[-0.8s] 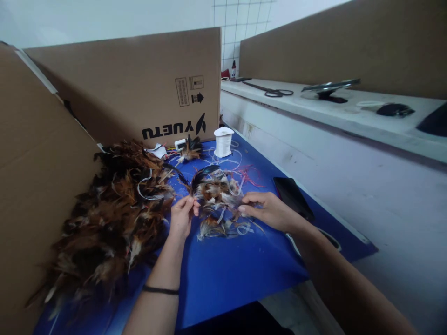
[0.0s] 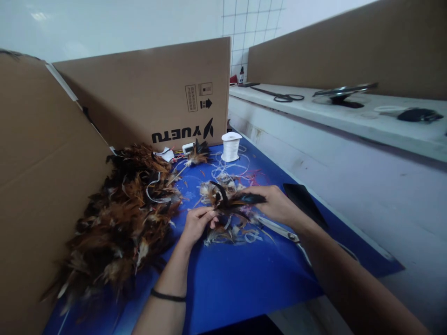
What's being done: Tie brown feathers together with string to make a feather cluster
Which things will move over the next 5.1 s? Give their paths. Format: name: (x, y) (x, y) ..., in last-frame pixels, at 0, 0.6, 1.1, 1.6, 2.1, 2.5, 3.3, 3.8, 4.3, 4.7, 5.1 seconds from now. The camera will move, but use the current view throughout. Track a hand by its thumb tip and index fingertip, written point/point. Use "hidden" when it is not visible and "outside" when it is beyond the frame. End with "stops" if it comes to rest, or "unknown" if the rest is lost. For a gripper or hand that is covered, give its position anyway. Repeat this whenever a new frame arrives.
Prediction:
dark brown feather cluster: (229, 201) (245, 225) (245, 224) (243, 223) stops
left hand: (216, 212)/(218, 220) (219, 221)/(228, 221) (219, 221)/(228, 219) (220, 222)/(227, 218) (219, 222)/(226, 221) (221, 222)/(226, 221) (218, 221)/(227, 219) (219, 220)/(227, 218) (220, 220)/(227, 219) (221, 222)/(227, 221) (223, 223)/(227, 224)
right hand: (250, 203)/(237, 199) (255, 204)/(245, 204) (250, 209)/(244, 212) (241, 214)/(237, 215) (241, 216)/(228, 215) (233, 217)/(235, 219) (232, 215)/(240, 222) (231, 216)/(231, 219) (230, 215)/(231, 220) (249, 204)/(243, 199) (230, 219)/(230, 223)

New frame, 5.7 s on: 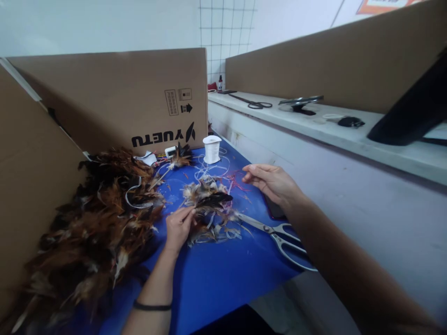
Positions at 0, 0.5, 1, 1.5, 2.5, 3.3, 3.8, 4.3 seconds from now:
dark brown feather cluster: (208, 202) (195, 194) (185, 190) (197, 189) (198, 186) (220, 211) (214, 211) (213, 215)
left hand: (194, 212)/(198, 210) (190, 208)/(193, 211) (184, 206)/(186, 206) (189, 206)/(194, 213) (190, 203)/(190, 209) (202, 227)/(202, 238) (191, 229)/(196, 234) (186, 236)/(194, 242)
right hand: (248, 167)/(246, 170) (246, 169)/(244, 169) (217, 208)/(219, 215) (223, 237)/(228, 247) (224, 224)/(223, 202) (224, 226)/(219, 230) (213, 257)/(212, 268) (210, 239)/(211, 252)

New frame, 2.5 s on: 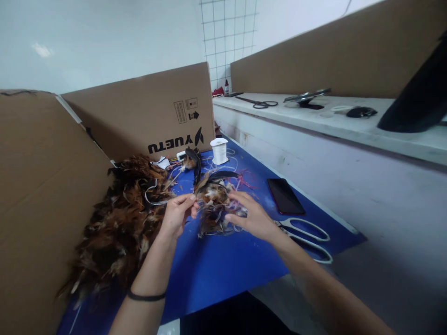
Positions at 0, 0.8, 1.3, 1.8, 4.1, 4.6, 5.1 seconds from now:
dark brown feather cluster: (203, 182) (222, 202) (217, 203) (216, 206) (227, 227) (223, 222) (223, 219)
left hand: (197, 197)/(198, 202) (208, 217)/(208, 226) (198, 217)/(202, 222) (193, 223)/(200, 228) (204, 241)/(209, 247) (203, 238)/(207, 244) (204, 237)/(208, 248)
right hand: (228, 215)/(227, 197) (223, 212)/(221, 218) (217, 240)/(217, 251) (214, 226)/(216, 237) (221, 244)/(220, 252) (216, 245)/(217, 255) unknown

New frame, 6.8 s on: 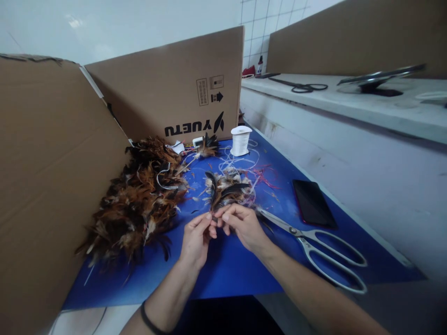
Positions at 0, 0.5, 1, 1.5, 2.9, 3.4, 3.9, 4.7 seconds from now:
dark brown feather cluster: (220, 196) (228, 199) (229, 194) (236, 192) (230, 194) stops
left hand: (213, 215)/(215, 220) (217, 217)/(220, 222) (229, 217)/(229, 223) (219, 208)/(221, 215) (226, 215)/(225, 220) (224, 217)/(224, 220) (221, 212)/(223, 221) (225, 213)/(226, 218)
right hand: (223, 215)/(225, 221) (217, 218)/(219, 223) (226, 209)/(232, 218) (231, 204)/(241, 215) (224, 208)/(232, 217) (225, 209)/(236, 221) (226, 210)/(237, 221) (226, 212)/(231, 218)

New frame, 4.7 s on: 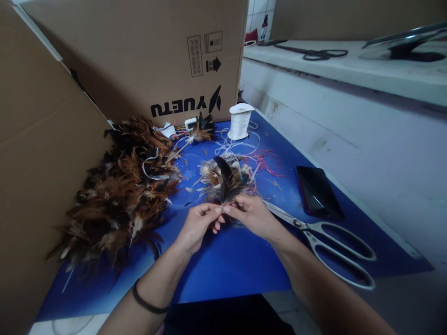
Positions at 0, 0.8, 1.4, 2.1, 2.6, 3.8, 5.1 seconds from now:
left hand: (222, 208)/(224, 213) (221, 209)/(220, 212) (219, 213)/(225, 211) (220, 208)/(219, 208) stops
right hand: (224, 207)/(229, 213) (223, 206)/(229, 213) (223, 206)/(226, 213) (222, 208)/(225, 217) (222, 207)/(228, 216) (225, 207)/(225, 211) (225, 207)/(220, 209)

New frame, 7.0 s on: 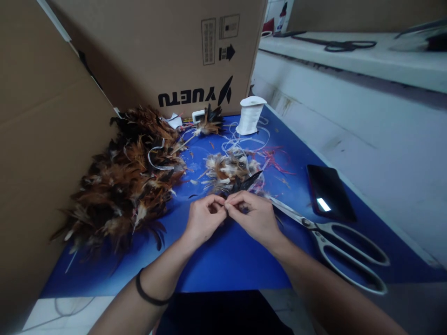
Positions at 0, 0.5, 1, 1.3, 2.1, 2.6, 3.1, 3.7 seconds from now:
dark brown feather cluster: (237, 189) (237, 192) (236, 195) (238, 194) (237, 195) (237, 197) (237, 194) (233, 198)
left hand: (225, 209)/(227, 207) (226, 207)/(226, 209) (224, 198)/(222, 200) (226, 199)/(224, 201) (227, 202)/(226, 203) (225, 199)/(221, 199) (229, 203)/(226, 205) (225, 199)/(219, 200)
right hand: (229, 205)/(230, 207) (226, 203)/(230, 204) (228, 197)/(234, 199) (228, 198)/(234, 200) (227, 200)/(232, 201) (228, 198)/(234, 200) stops

